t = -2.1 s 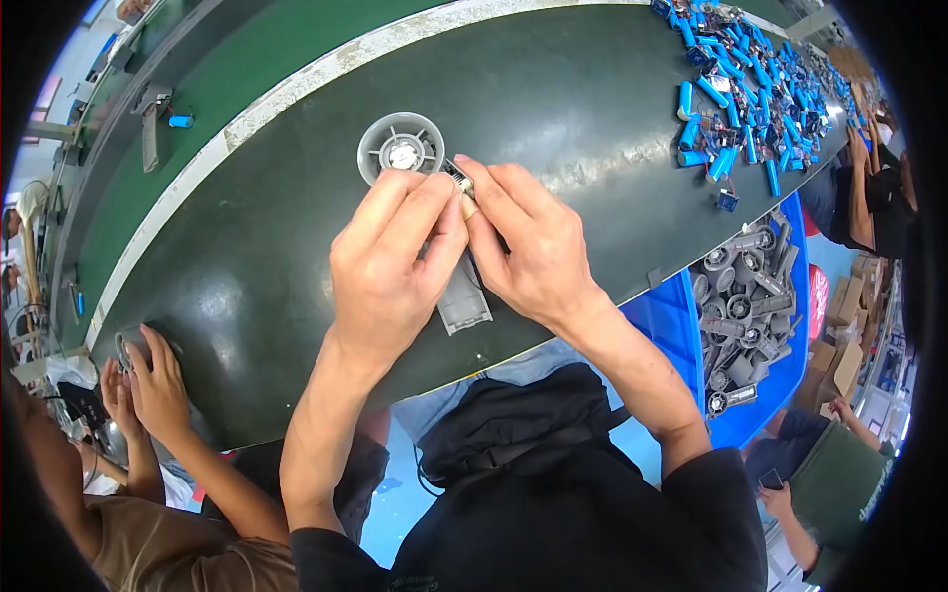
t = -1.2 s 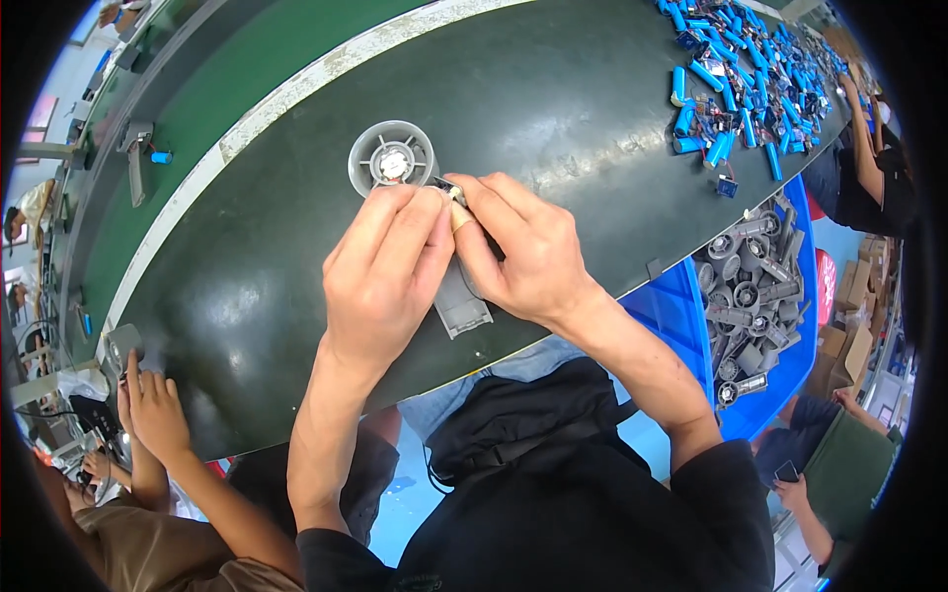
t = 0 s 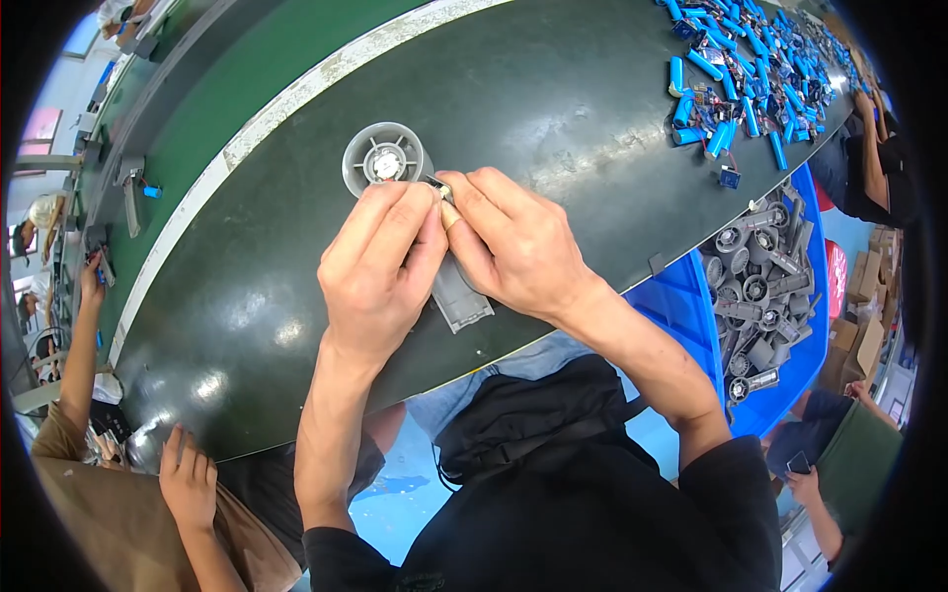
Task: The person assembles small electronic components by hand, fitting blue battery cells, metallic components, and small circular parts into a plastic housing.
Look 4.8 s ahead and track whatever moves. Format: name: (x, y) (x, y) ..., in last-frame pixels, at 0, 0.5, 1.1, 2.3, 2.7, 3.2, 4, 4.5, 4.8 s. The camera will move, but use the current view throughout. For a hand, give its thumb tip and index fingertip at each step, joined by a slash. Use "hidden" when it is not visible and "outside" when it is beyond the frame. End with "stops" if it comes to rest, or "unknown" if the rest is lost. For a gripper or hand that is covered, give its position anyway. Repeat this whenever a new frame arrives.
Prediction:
gray plastic fan housing: (421, 221) (417, 199) (241, 28) (129, 185) stops
blue battery with circuit board: (441, 189) (444, 176) (288, 30) (147, 182) stops
gray plastic fan housing: hidden hidden outside outside (416, 179) (425, 214) (422, 254) (402, 244) (402, 244)
blue battery with circuit board: hidden hidden hidden hidden hidden hidden hidden (607, 43) (473, 147)
bunch of blue batteries with boards: hidden hidden hidden hidden (711, 93) (665, 98) (552, 137) (530, 131) (530, 131)
left hand: (432, 210)/(430, 191) (442, 202)/(438, 180) (280, 66)/(245, 45) (320, 143)/(323, 147) (437, 144)/(365, 82) (479, 32)/(466, 31) (426, 223)/(390, 147) (401, 213)/(346, 149) (466, 256)/(412, 174)
right hand: (456, 213)/(440, 176) (457, 205)/(440, 168) (320, 24)/(326, 32) outside (474, 220)/(464, 229) (646, 83)/(661, 56) (583, 64)/(598, 44) (582, 40)/(573, 6) (466, 141)/(453, 96)

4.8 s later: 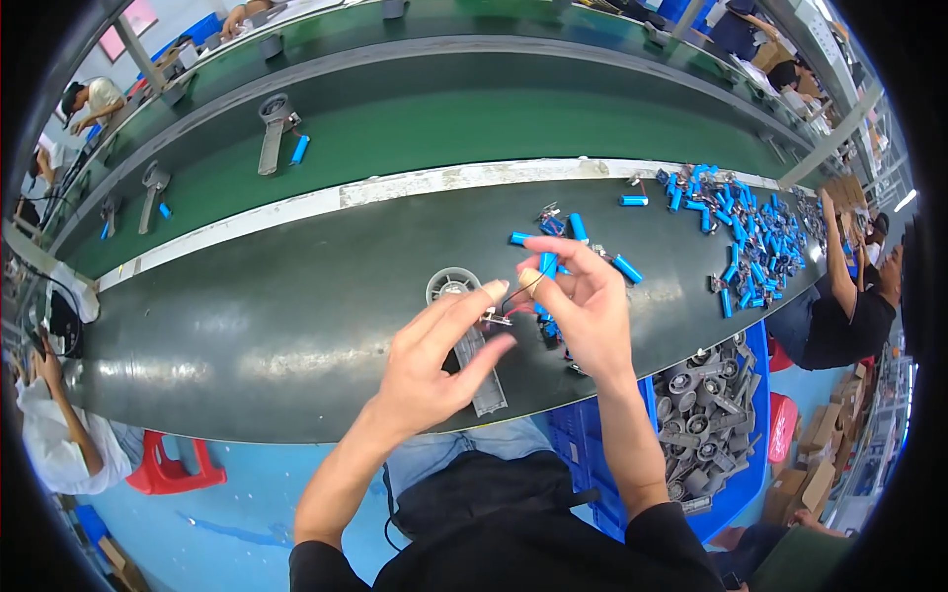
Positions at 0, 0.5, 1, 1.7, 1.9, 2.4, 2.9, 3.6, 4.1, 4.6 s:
gray plastic fan housing: (467, 334) (467, 334) (467, 334) (467, 334) (467, 334) (462, 310) stops
blue battery with circuit board: (533, 281) (501, 317) (517, 346) (485, 305) stops
left hand: (505, 349)/(499, 286) (505, 345)/(495, 284) (470, 364)/(482, 349) (465, 318)/(465, 303) (468, 322)/(472, 306) (472, 322)/(479, 303) (468, 322)/(478, 302) (468, 318)/(472, 302) (472, 322)/(477, 302) (463, 316)/(478, 299)
right hand: (529, 276)/(527, 243) (512, 343)/(509, 301) (531, 328)/(515, 325) (490, 320)/(487, 290) (487, 322)/(485, 292) (487, 322)/(486, 291) (485, 325)/(489, 291) (481, 326)/(487, 293) (484, 325)/(487, 292) (478, 326)/(482, 298)

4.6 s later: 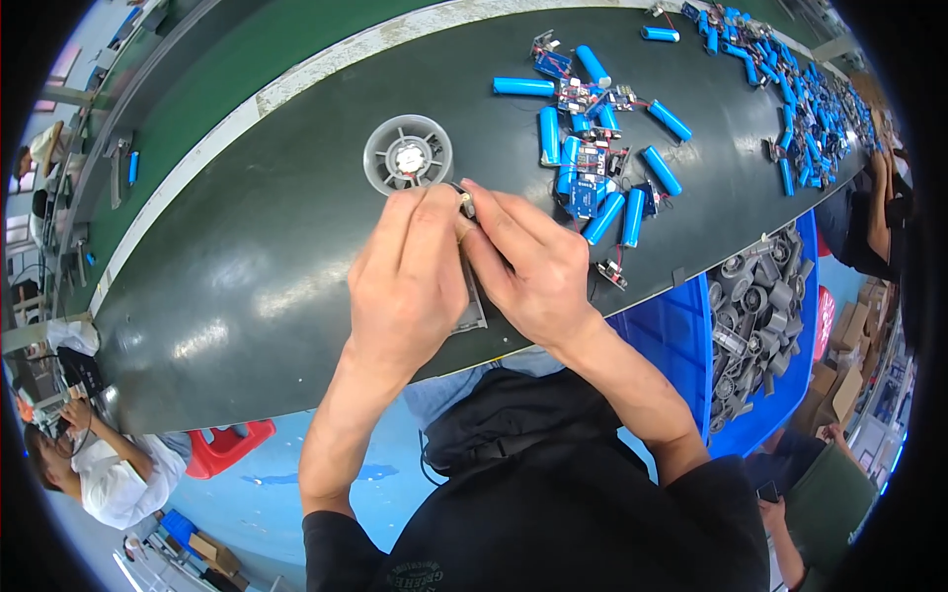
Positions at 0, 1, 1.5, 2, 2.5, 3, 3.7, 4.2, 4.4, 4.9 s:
gray plastic fan housing: (432, 218) (440, 219) (442, 221) (442, 222) (443, 225) (426, 207) outside stops
blue battery with circuit board: (464, 201) (467, 202) (468, 204) (467, 206) (468, 213) (446, 184) outside stops
left hand: (441, 217)/(455, 190) (432, 226)/(445, 199) (430, 225)/(442, 201) (430, 225)/(442, 201) (431, 226)/(451, 203) (441, 250)/(381, 194) (288, 14)/(264, 7) (455, 92)/(450, 77) (445, 93)/(443, 80) (447, 123)/(449, 111)
right hand: (468, 225)/(464, 184) (466, 231)/(461, 193) (469, 231)/(465, 193) (469, 230)/(464, 194) (473, 234)/(465, 200) (473, 203)/(469, 165) outside (660, 77)/(659, 79) outside/(721, 1) outside

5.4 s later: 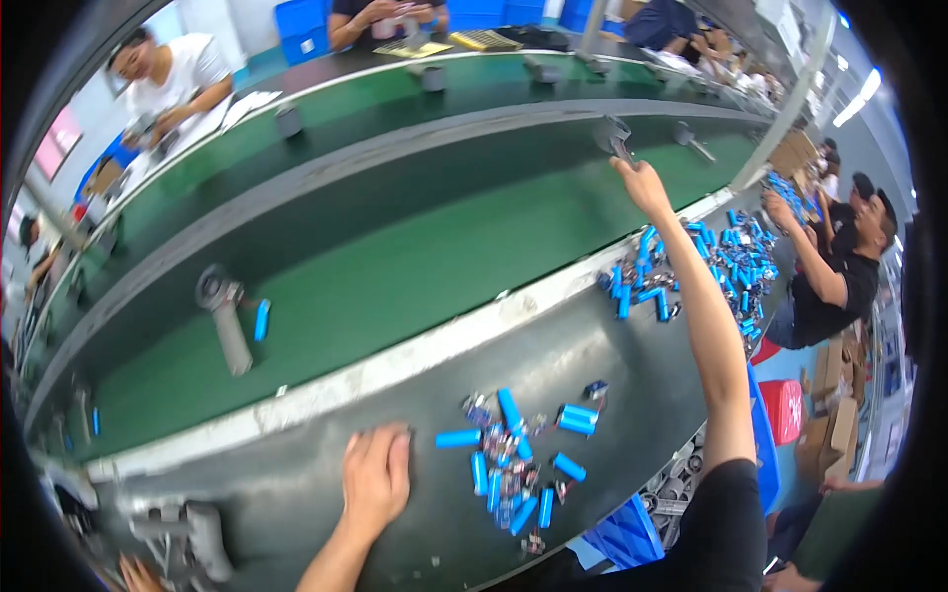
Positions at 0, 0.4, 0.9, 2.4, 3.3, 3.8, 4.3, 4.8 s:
gray plastic fan housing: (618, 144) (415, 478) (396, 469) (386, 493) (386, 493) (386, 493) (394, 502) (397, 501)
blue battery with circuit board: (585, 406) (585, 406) (586, 377) (445, 475) (436, 492) (438, 480) (423, 484) (429, 475)
left hand: (399, 440)/(403, 432) (426, 451)/(363, 397) (397, 451)/(342, 398) (394, 481)/(391, 469) (398, 483)/(393, 478) (396, 485)/(395, 478) (407, 491)/(403, 486) (402, 490)/(403, 484)
right hand: (611, 158)/(626, 172) (439, 508)/(457, 466) (593, 374)/(598, 357) (435, 471)/(428, 441) (414, 468)/(410, 470) (440, 476)/(426, 450) (425, 483)/(414, 459) (434, 480)/(430, 449)

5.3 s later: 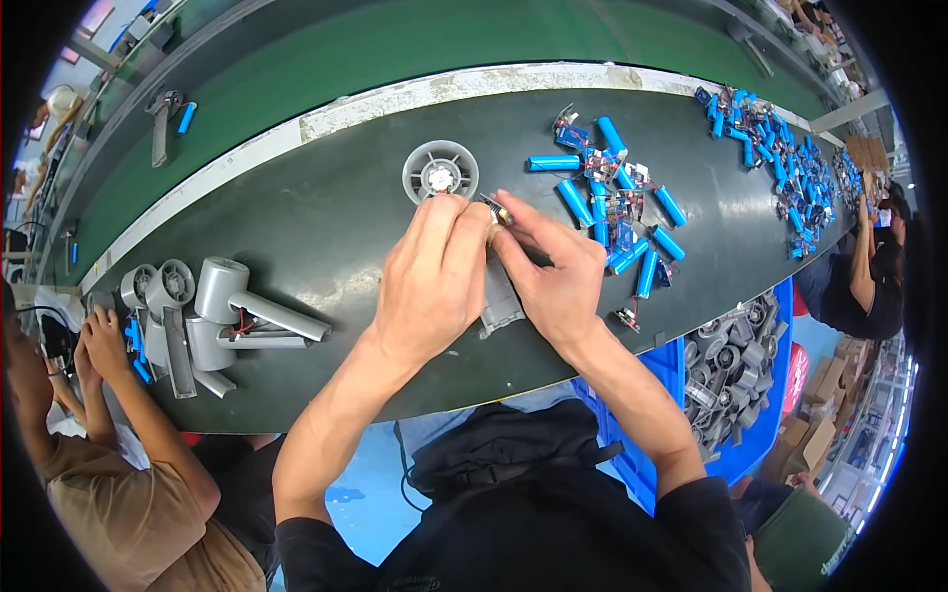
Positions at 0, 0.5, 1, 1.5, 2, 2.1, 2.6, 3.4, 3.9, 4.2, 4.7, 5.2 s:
gray plastic fan housing: (468, 232) (465, 235) (468, 239) (470, 239) (466, 238) (466, 239) (470, 243) (473, 244) (461, 242) (444, 90) (387, 6) outside
blue battery with circuit board: (496, 212) (492, 215) (502, 222) (512, 227) (514, 227) (513, 228) (514, 229) (512, 231) (509, 230) (494, 139) (394, 0) (394, 0)
gray plastic fan housing: (748, 46) (748, 46) (748, 46) (748, 46) (748, 46) (748, 46) (748, 46) (748, 46) (748, 46) (748, 46) (708, 32) (673, 11)
left hand: (474, 238)/(485, 211) (473, 241)/(485, 216) (462, 239)/(476, 217) (466, 232)/(479, 217) (465, 238)/(486, 218) (464, 238)/(485, 216) (461, 237)/(485, 214) (460, 240)/(484, 219) (453, 257)/(412, 213) (425, 118)/(395, 68) (367, 12)/(350, 1) (396, 14)/(381, 28)
right hand: (496, 231)/(502, 192) (497, 239)/(496, 198) (489, 238)/(492, 201) (486, 244)/(490, 209) (486, 242)/(491, 207) (485, 242)/(490, 209) (487, 244)/(489, 212) (488, 247)/(485, 214) (484, 244)/(490, 207) (483, 105)/(488, 89) (670, 3)/(688, 14) (661, 23)/(670, 38)

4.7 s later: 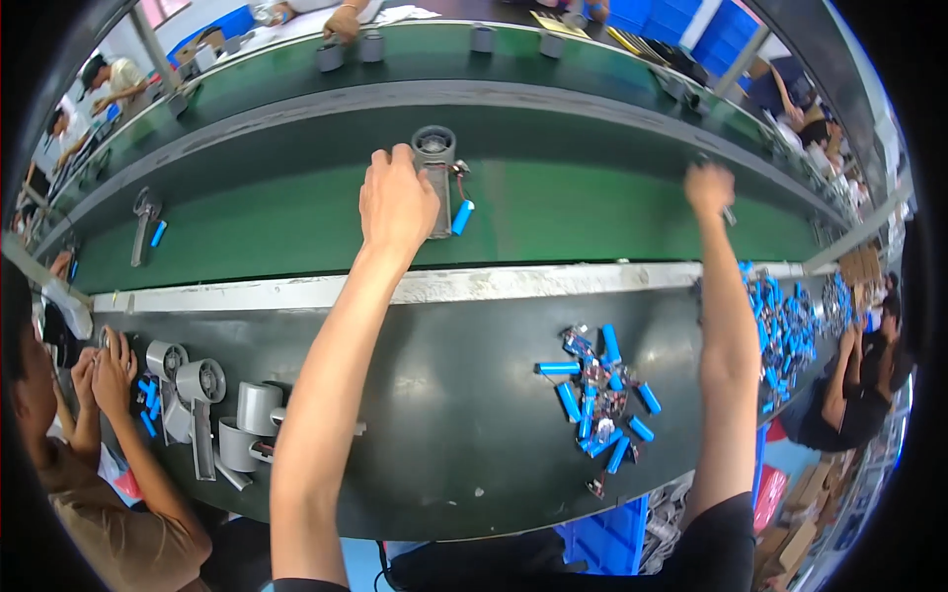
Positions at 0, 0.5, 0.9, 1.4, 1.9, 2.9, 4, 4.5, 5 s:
gray plastic fan housing: (434, 176) (396, 189) stops
gray plastic fan housing: (715, 189) (685, 175) (519, 417) (478, 445) stops
blue battery with circuit board: hidden hidden hidden hidden (617, 399) (516, 431) (503, 441) stops
left hand: (415, 173)/(402, 156) (444, 211)/(428, 216) (524, 389)/(490, 317) (480, 400)/(472, 351) (471, 446)/(486, 431) (476, 433)/(481, 422) (486, 433)/(490, 430) stops
right hand: (685, 164)/(699, 173) (673, 190)/(679, 202) (548, 402)/(553, 377) (600, 325)/(600, 306) (626, 400)/(619, 389) (520, 434)/(523, 412) unknown

